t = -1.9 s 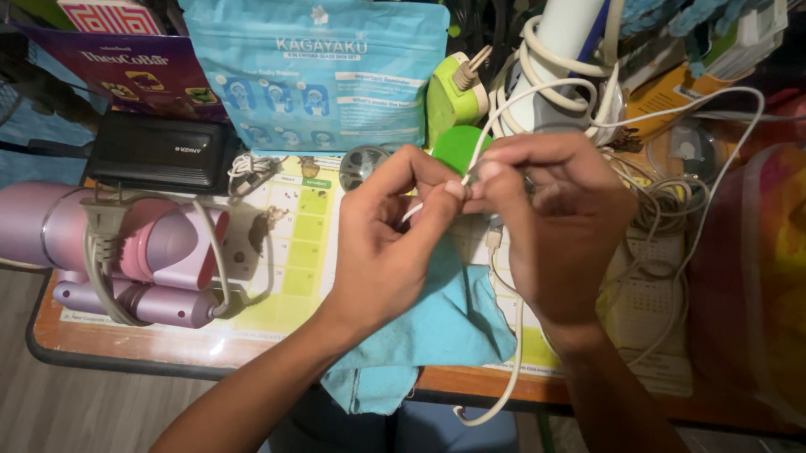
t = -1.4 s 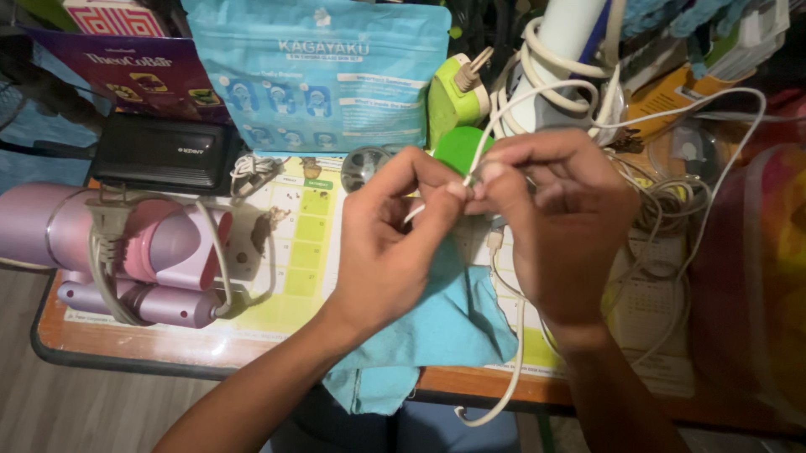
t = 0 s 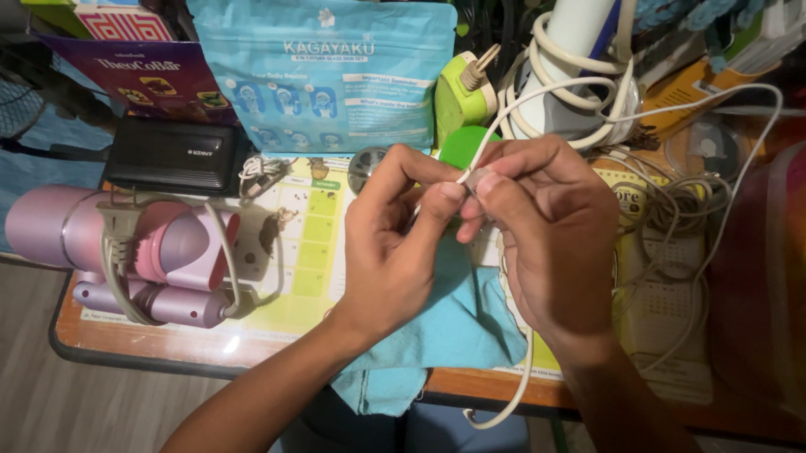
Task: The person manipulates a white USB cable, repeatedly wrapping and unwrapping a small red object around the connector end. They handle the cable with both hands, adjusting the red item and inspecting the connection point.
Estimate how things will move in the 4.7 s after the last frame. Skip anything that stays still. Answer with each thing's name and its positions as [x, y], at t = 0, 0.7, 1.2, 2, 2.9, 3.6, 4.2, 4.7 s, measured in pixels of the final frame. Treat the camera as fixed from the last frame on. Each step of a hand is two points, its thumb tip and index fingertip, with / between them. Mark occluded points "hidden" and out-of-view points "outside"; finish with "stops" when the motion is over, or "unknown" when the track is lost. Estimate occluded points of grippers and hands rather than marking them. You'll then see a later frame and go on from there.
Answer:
white USB cable: [495, 123] [496, 124] [500, 130] [523, 143] [515, 130] [507, 122] [516, 131] [512, 112]
left hand: [455, 188]/[457, 189] [456, 189]/[460, 194] [457, 190]/[457, 188] [466, 189]/[467, 182] [456, 181]/[473, 195] [453, 175]/[465, 186] [456, 182]/[472, 189] [457, 173]/[477, 200]
right hand: [490, 180]/[492, 175] [494, 180]/[496, 175] [506, 167]/[507, 160] [498, 173]/[497, 164] [492, 174]/[491, 168] [492, 171]/[489, 159] [494, 170]/[494, 162] [497, 163]/[491, 154]

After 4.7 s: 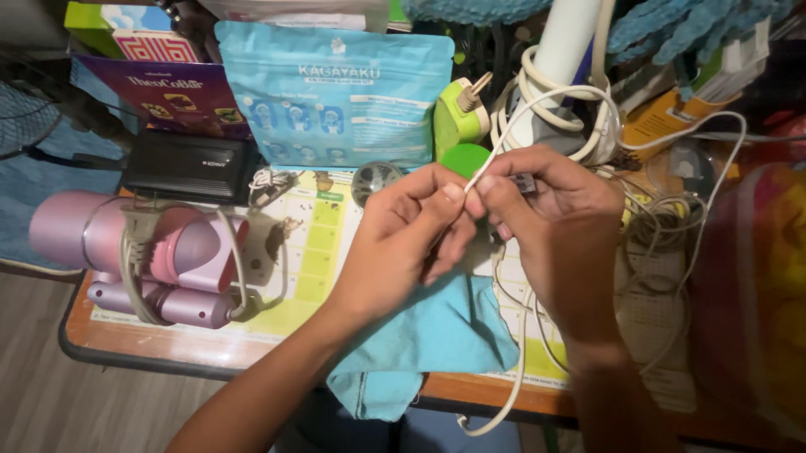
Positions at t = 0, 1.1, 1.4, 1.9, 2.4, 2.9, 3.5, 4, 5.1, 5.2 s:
left hand: [455, 188]/[472, 213] [459, 202]/[455, 186] [451, 197]/[452, 185] [454, 199]/[455, 187] [457, 204]/[464, 192] [455, 195]/[457, 187] [460, 198]/[466, 193] [461, 199]/[469, 194] [450, 191]/[463, 215] [450, 189]/[463, 215]

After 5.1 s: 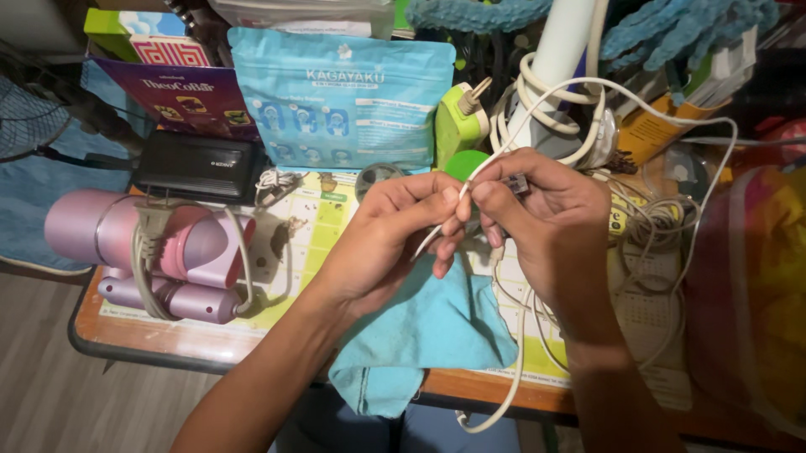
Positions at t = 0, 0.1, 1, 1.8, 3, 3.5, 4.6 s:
white USB cable: [509, 142] [507, 143] [504, 155] [510, 151] [417, 193] [455, 174] [547, 123]
small glue tube with red neck: [516, 185] [516, 185] [518, 189] [520, 191] [431, 228] [464, 217] [546, 173]
left hand: [451, 192]/[463, 216] [451, 190]/[463, 215] [460, 198]/[459, 201] [459, 202]/[460, 205] [371, 250]/[378, 247] [409, 232]/[417, 235] [492, 175]/[488, 171]
right hand: [484, 188]/[478, 180] [484, 187]/[479, 179] [483, 187]/[480, 180] [486, 193]/[486, 186] [401, 235]/[399, 227] [433, 220]/[430, 211] [512, 167]/[511, 160]

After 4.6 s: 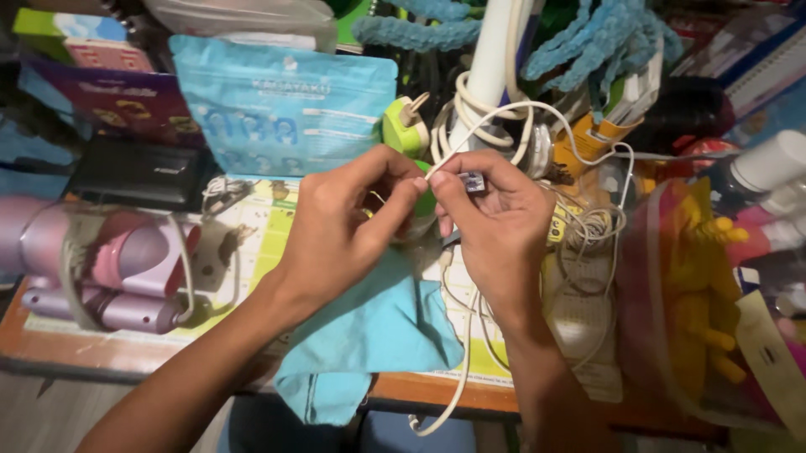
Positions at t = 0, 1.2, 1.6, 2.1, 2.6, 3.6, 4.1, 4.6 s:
white USB cable: [469, 136] [446, 141] [445, 140] [445, 140] [446, 146] [411, 134] [401, 145] [387, 144]
small glue tube with red neck: [471, 182] [452, 183] [453, 183] [451, 184] [453, 190] [482, 184] [457, 187] [448, 194]
left hand: [417, 183]/[415, 179] [395, 188]/[387, 182] [393, 189]/[390, 188] [391, 188]/[389, 188] [393, 195]/[391, 195] [360, 150]/[370, 177] [359, 154]/[373, 147] [377, 178]/[376, 154]
right hand: [440, 176]/[439, 169] [422, 178]/[420, 175] [422, 180]/[419, 175] [421, 181]/[417, 176] [421, 189]/[421, 182] [442, 183]/[440, 176] [431, 188]/[420, 176] [419, 196]/[408, 174]

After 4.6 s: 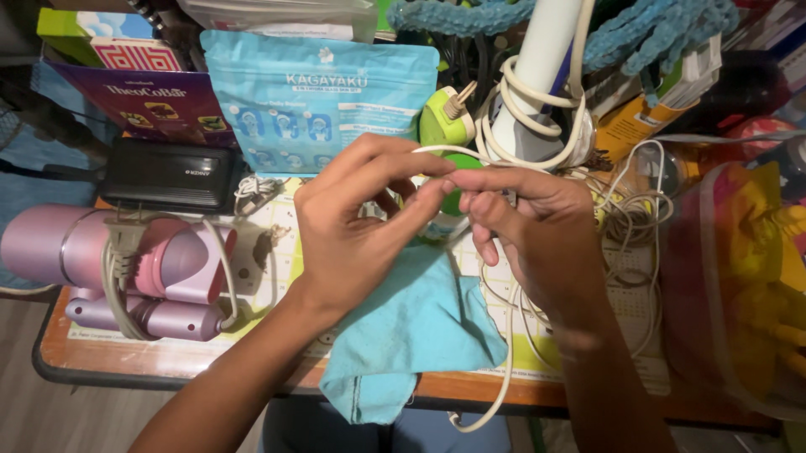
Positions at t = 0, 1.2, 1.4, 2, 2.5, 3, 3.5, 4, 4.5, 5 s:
white USB cable: [453, 148] [437, 147] [442, 148] [428, 178] outside outside outside outside [616, 288] [577, 214]
small glue tube with red neck: [509, 198] [516, 205] [515, 202] [518, 205] outside [779, 448] outside outside [554, 317] [585, 227]
left hand: [439, 185]/[441, 160] [410, 171]/[419, 172] [411, 167]/[417, 170] [393, 169]/[378, 164] [746, 452]/outside unknown
right hand: [476, 200]/[463, 177] [482, 206]/[466, 186] [480, 200]/[465, 181] [481, 205]/[467, 191] [765, 407]/[733, 384] outside outside [691, 441]/[677, 430] [519, 309]/[492, 280] [532, 206]/[519, 215]

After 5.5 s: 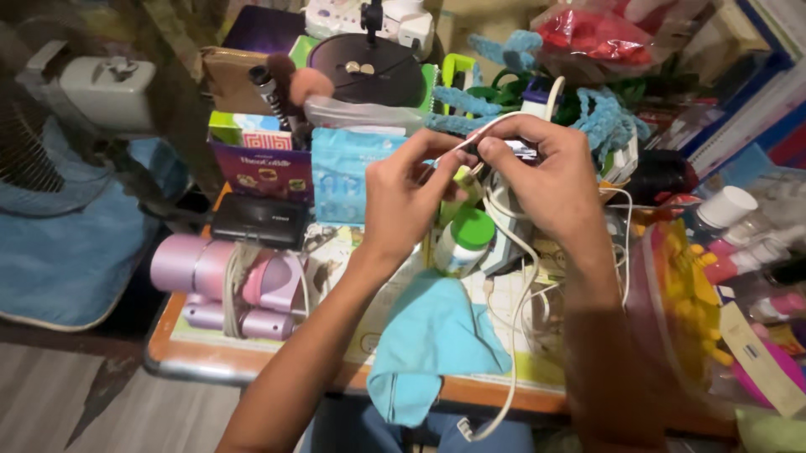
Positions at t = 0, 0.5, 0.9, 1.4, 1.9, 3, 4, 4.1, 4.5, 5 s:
white USB cable: [489, 125] [468, 124] [470, 128] [455, 120] [444, 120] [448, 115] [458, 122] [449, 125] [436, 132] [431, 140]
small glue tube with red neck: [521, 150] [498, 145] [490, 145] [473, 141] [462, 131] [462, 134] [471, 124] [462, 129] [457, 131] [454, 136]
left hand: [459, 155]/[462, 149] [435, 155]/[435, 153] [441, 160]/[436, 156] [424, 153]/[428, 152] [417, 151]/[422, 153] [436, 159]/[440, 157] [438, 158]/[450, 170] [428, 157]/[440, 172] [417, 166]/[432, 184] [414, 171]/[429, 183]
right hand: [487, 146]/[483, 141] [466, 148]/[464, 140] [458, 150]/[458, 142] [467, 149]/[442, 132] [463, 125]/[458, 118] [463, 145]/[456, 124] [475, 128]/[486, 114] [468, 135]/[478, 115] [461, 137]/[463, 120] [458, 142]/[455, 126]

